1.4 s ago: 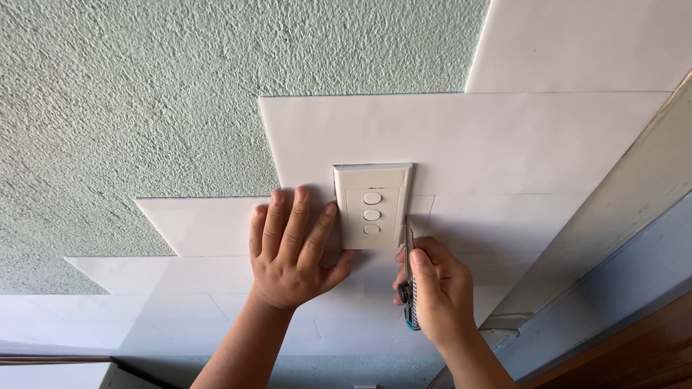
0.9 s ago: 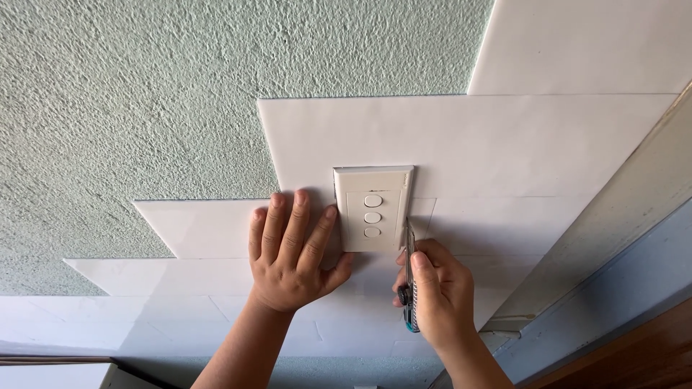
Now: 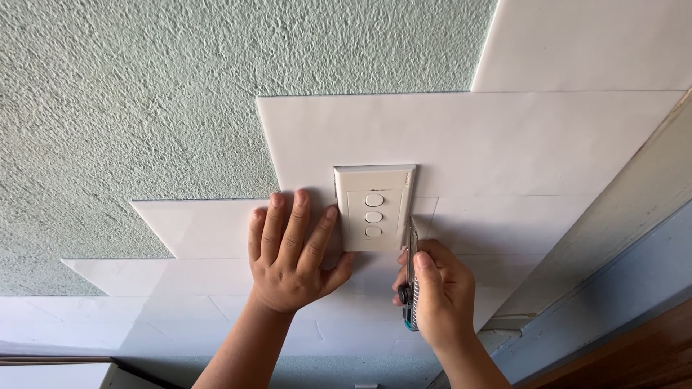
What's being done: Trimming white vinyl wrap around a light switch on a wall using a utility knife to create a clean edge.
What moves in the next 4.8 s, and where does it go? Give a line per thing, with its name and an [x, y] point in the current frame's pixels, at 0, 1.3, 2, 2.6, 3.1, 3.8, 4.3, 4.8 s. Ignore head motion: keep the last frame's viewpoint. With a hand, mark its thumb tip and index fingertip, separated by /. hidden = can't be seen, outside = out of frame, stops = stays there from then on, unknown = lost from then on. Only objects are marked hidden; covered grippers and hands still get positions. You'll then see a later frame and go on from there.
right hand: [420, 252]/[401, 266] [426, 252]/[412, 267] [420, 248]/[408, 263] [418, 250]/[405, 264] [411, 251]/[409, 273] [424, 238]/[409, 255] [420, 238]/[407, 257] [417, 239]/[407, 257]

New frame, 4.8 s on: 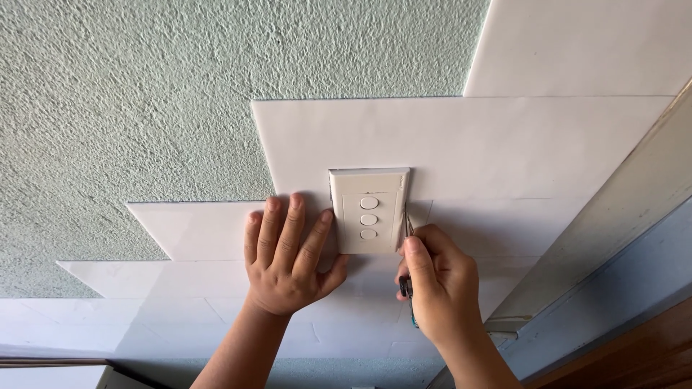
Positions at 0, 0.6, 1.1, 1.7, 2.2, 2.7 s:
right hand: [413, 241]/[403, 259] [414, 252]/[402, 269] [416, 257]/[402, 272] [414, 261]/[401, 277] stops

